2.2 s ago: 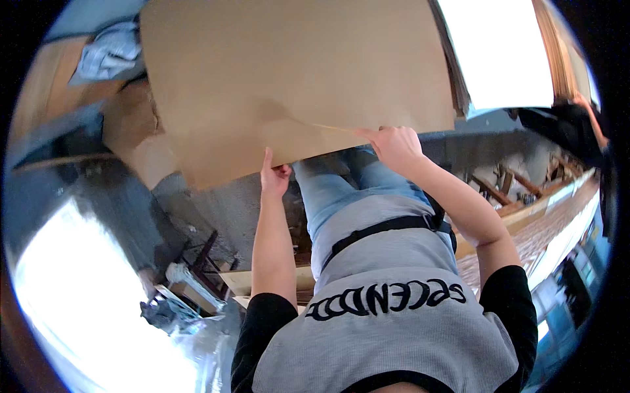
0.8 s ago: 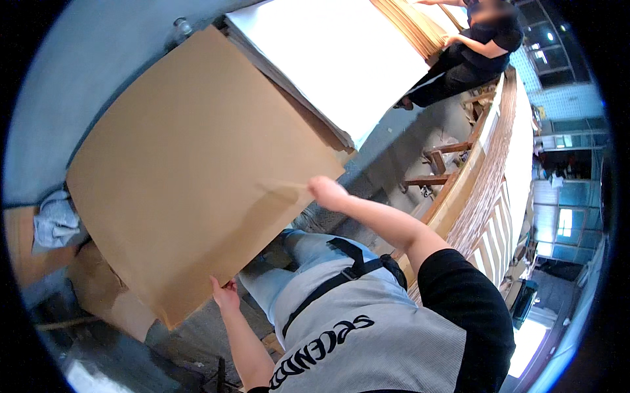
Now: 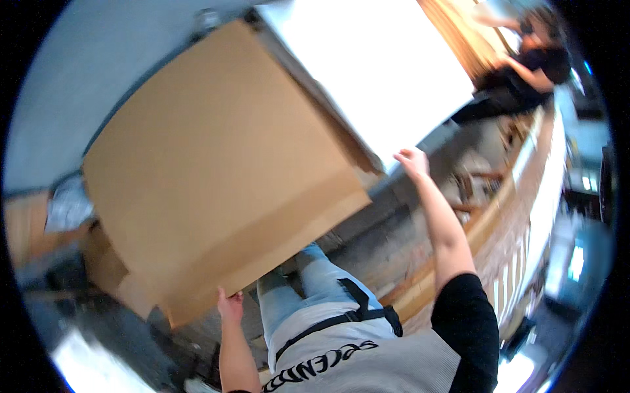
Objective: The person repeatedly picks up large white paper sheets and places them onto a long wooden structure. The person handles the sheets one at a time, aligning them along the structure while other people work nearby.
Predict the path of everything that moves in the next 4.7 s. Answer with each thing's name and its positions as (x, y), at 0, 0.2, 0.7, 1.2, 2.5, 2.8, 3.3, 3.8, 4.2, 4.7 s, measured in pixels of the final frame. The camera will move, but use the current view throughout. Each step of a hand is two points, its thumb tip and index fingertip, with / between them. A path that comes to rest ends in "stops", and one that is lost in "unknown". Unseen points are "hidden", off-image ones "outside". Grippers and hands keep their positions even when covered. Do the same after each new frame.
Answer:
thin wooden stick: (234, 250) (215, 262) (172, 289) (201, 283) hidden hidden (387, 198) (344, 211) (347, 211) (351, 216)
bunch of brown paper sheets: (224, 172) (208, 174) (147, 184) (148, 255) (162, 275) (160, 273) (150, 269) (133, 264) (131, 259) (128, 254)
large white paper sheet: (372, 71) (367, 60) (214, 210) (172, 200) (219, 204) (222, 207) (220, 210) (226, 209) (232, 203) (229, 196)
left hand: (218, 286)/(228, 283) (224, 280)/(234, 277) (239, 269)/(245, 262) (240, 272)/(249, 265) (208, 298)/(213, 294) (203, 296)/(208, 294) (200, 304)/(207, 306) (201, 315)/(206, 313) (198, 315)/(205, 315) (199, 311)/(206, 309)
right hand: (396, 156)/(401, 152) (400, 129)/(399, 132) (191, 285)/(187, 274) (216, 284)/(224, 279) (360, 188)/(357, 193) (358, 189)/(356, 193) (369, 197)/(370, 199) (340, 226)/(340, 235) (336, 227)/(337, 236) (335, 228)/(336, 235)

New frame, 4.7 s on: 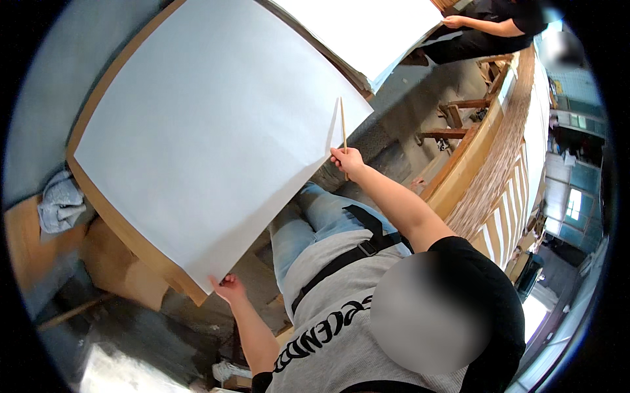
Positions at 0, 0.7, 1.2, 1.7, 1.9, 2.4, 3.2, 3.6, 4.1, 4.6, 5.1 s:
thin wooden stick: (344, 134) (331, 113) (600, 181) hidden hidden hidden hidden (524, 157) (511, 160) (515, 160) (515, 163)
bunch of brown paper sheets: (123, 229) (66, 45) (584, 172) hidden (585, 105) (582, 149) (569, 195) (562, 131) (552, 128) (552, 126) (548, 121)
large white paper sheet: (217, 133) (220, 106) hidden hidden hidden hidden (578, 190) (540, 156) (529, 157) (531, 156) (529, 149)
left hand: (209, 276)/(217, 273) (138, 255)/(147, 235) unknown
right hand: (331, 149)/(333, 156) (329, 136)/(328, 148) (594, 174)/(587, 171) unknown

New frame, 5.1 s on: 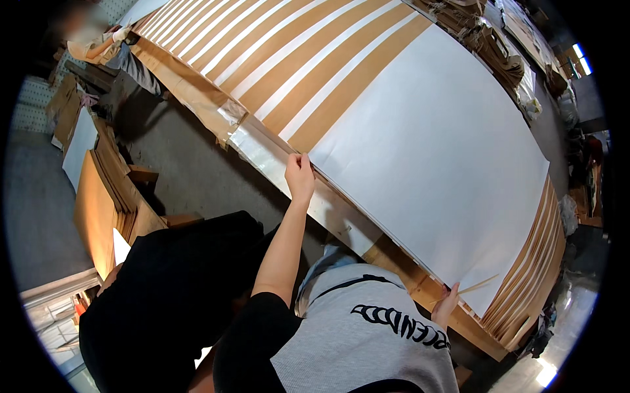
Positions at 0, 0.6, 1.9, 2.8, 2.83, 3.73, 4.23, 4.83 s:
thin wooden stick: (472, 287) (471, 288) (476, 308) (418, 323) (418, 320) (422, 364) (442, 377) (450, 391)
bunch of brown paper sheets: (356, 84) (359, 86) (477, 131) (477, 131) (477, 131) hidden hidden hidden
large white paper sheet: (438, 157) (436, 162) (469, 207) (490, 234) (490, 234) hidden hidden hidden
left hand: (305, 154)/(308, 161) (303, 155)/(304, 161) (359, 207)/(363, 203) (368, 202)/(372, 200) (380, 207)/(383, 204) (514, 392)/(517, 390) outside outside
right hand: (460, 284)/(454, 281) (458, 285)/(452, 282) (468, 303)/(456, 304) (415, 331)/(412, 328) (414, 331)/(411, 329) (412, 371)/(409, 368) (436, 383)/(432, 380) outside/(442, 392)

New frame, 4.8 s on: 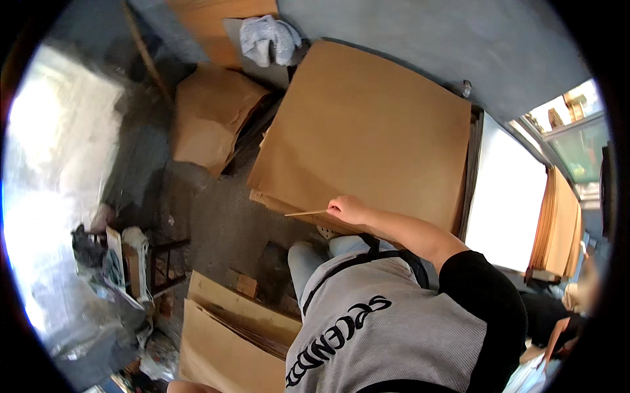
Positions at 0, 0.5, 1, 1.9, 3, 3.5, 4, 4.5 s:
thin wooden stick: (310, 212) (305, 134) (308, 121) (301, 113) (315, 127) (316, 126) (321, 138) (314, 150)
bunch of brown paper sheets: (369, 138) (359, 138) (357, 132) (352, 129) (360, 135) (369, 138) (364, 149) (361, 151)
left hand: (157, 392)/(133, 372) (93, 168)/(93, 157) (218, 186)/(217, 186) (220, 191)/(221, 193) (250, 175)/(252, 174) (277, 157)/(276, 154) (276, 177)/(275, 184) (280, 178)/(281, 180)
right hand: (329, 211)/(332, 210) (316, 144)/(312, 140) (318, 132)/(313, 126) (314, 127)/(309, 119) (322, 140)/(320, 133) (326, 140)/(322, 134) (332, 152)/(327, 145) (325, 165)/(322, 158)

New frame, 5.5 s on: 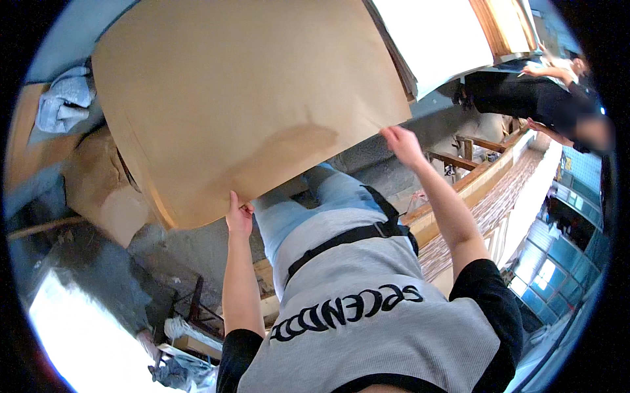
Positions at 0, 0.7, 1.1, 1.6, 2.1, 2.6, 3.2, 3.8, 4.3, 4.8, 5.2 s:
thin wooden stick: (372, 126) (361, 118) (347, 111) (349, 127) (424, 83) (429, 75) (204, 107) (215, 222) (385, 171) (407, 136) (429, 125)
bunch of brown paper sheets: (251, 98) (250, 98) (247, 104) (251, 77) (256, 73) (257, 71) (189, 72) (166, 117) (168, 127) (164, 124) (180, 144)
large white paper sheet: (433, 37) (433, 37) (433, 37) (433, 37) (439, 10) (438, 10) (302, 34) (167, 120) (296, 77) (304, 81) (290, 73)
left hand: (231, 192)/(240, 191) (260, 180)/(267, 181) (261, 172)/(268, 175) (259, 183)/(264, 185) (241, 190)/(245, 191) (242, 190)/(247, 192) (261, 178)/(266, 179) (264, 175)/(269, 171) (252, 185)/(256, 179) (248, 196)/(262, 191) (254, 199)/(256, 199)
right hand: (383, 132)/(383, 135) (387, 122)/(380, 117) (367, 111)/(360, 106) (373, 134)/(368, 129) (420, 97)/(423, 100) (426, 86)/(429, 89) (245, 122)/(242, 113) (232, 212)/(229, 205) (371, 153)/(373, 157) (406, 126)/(399, 131) (430, 113)/(422, 114)

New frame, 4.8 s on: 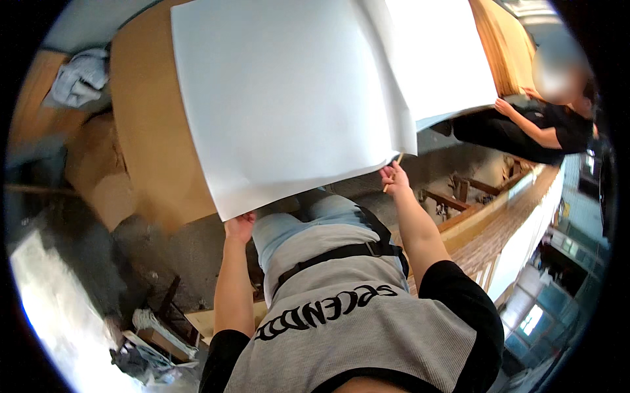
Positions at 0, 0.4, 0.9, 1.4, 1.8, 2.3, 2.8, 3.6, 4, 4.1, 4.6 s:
thin wooden stick: (394, 170) (416, 160) (434, 150) (413, 137) (408, 139) (408, 145) (400, 150) (385, 158) (389, 162) stops
bunch of brown paper sheets: (162, 123) (172, 145) (179, 142) (179, 142) (147, 155) (148, 156) (143, 158) (133, 140) stops
large white paper sheet: (290, 103) (290, 89) (287, 86) (243, 95) (239, 95) (248, 100) (251, 107) (264, 102) stops
left hand: (226, 205)/(240, 203) (230, 209)/(232, 209) (245, 195)/(245, 200) (194, 214)/(195, 216) (194, 215)/(195, 220) (195, 211)/(199, 214) (192, 215)/(195, 218) (198, 205)/(206, 206) stops
right hand: (394, 160)/(387, 165) (418, 148)/(411, 149) (431, 141)/(424, 144) (404, 133)/(401, 136) (398, 137)/(395, 139) (400, 142)/(397, 143) (400, 149)/(399, 148) (375, 155)/(373, 160) (376, 155)/(374, 158) (376, 155)/(374, 158) (377, 158)/(381, 161)

